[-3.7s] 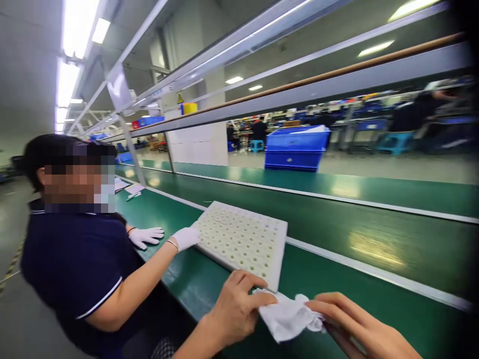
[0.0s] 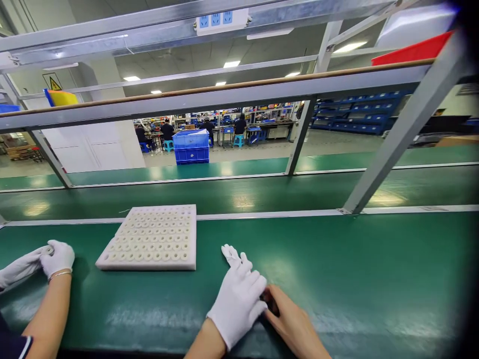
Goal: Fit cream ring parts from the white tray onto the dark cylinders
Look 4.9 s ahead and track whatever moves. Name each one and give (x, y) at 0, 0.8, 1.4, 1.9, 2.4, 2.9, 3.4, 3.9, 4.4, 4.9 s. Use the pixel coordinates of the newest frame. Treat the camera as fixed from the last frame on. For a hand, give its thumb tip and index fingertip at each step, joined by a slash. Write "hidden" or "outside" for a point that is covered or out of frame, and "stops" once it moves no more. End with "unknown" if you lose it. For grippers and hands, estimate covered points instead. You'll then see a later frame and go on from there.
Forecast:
dark cylinder with cream ring: hidden hidden hidden hidden hidden hidden hidden (208, 206) (223, 266) (219, 284)
left hand: (264, 301)/(261, 290) (235, 281)/(238, 287) (238, 289)/(242, 290) (248, 302)/(245, 301) (257, 304)/(248, 299) (96, 223)/(103, 236) unknown
right hand: (261, 301)/(263, 300) (242, 299)/(230, 293) (228, 255)/(219, 248) (222, 238)/(216, 227) (252, 206)/(236, 199) (252, 233)/(236, 233) (252, 236)/(237, 241) (239, 239)/(238, 233) (222, 274)/(223, 263) (218, 292)/(216, 284)

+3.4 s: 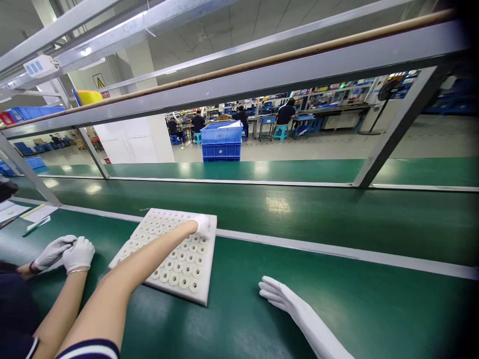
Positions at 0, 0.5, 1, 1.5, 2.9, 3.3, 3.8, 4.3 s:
dark cylinder with cream ring: hidden (225, 234) (236, 346) outside outside outside outside outside
right hand: (290, 286)/(264, 279) (267, 291)/(266, 273) (234, 354)/(237, 333) outside (220, 346)/outside (223, 344)/outside (211, 354)/outside (221, 351)/outside

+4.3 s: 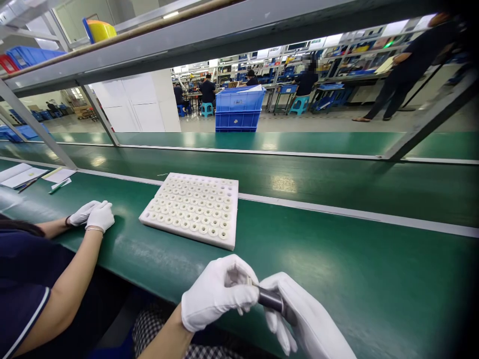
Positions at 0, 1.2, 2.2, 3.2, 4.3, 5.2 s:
dark cylinder with cream ring: (266, 297) (236, 279) (209, 243) (229, 256) hidden (225, 266)
dark cylinder with cream ring: hidden hidden (230, 196) (248, 242) (257, 250) (251, 249)
left hand: (262, 294)/(253, 284) (227, 266)/(235, 263) (202, 226)/(209, 234) (250, 250)/(246, 240) (243, 256)/(244, 239) (247, 259)/(242, 244)
right hand: (271, 273)/(259, 298) (253, 263)/(250, 268) (233, 201)/(232, 196) (254, 249)/(239, 228) (261, 259)/(250, 234) (259, 261)/(249, 231)

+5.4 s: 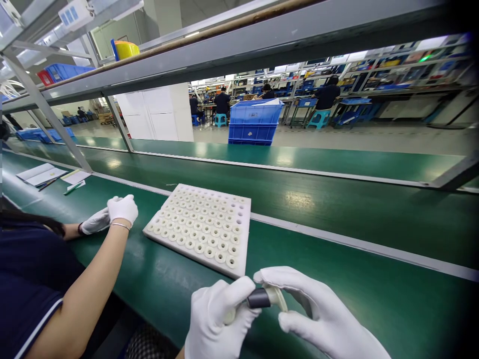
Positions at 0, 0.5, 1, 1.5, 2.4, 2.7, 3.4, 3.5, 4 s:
dark cylinder with cream ring: (230, 315) (230, 310) (226, 287) (215, 285) (217, 295) (211, 263) (240, 261) (247, 266) (259, 289)
dark cylinder with cream ring: (264, 298) (262, 298) (247, 205) (235, 187) (221, 192) hidden hidden hidden hidden
left hand: (250, 304)/(250, 284) (259, 312)/(251, 288) (238, 285)/(234, 266) (220, 272)/(216, 256) (114, 196)/(113, 192) (202, 240)/(213, 238) (222, 250)/(222, 233) (220, 256)/(228, 240) (248, 294)/(249, 282)
right hand: (276, 319)/(263, 277) (275, 316)/(266, 290) (252, 209)/(246, 200) (232, 189)/(229, 184) (220, 193)/(215, 189) (217, 198)/(213, 194) (244, 268)/(240, 255) (251, 269)/(244, 261) (266, 295)/(254, 285)

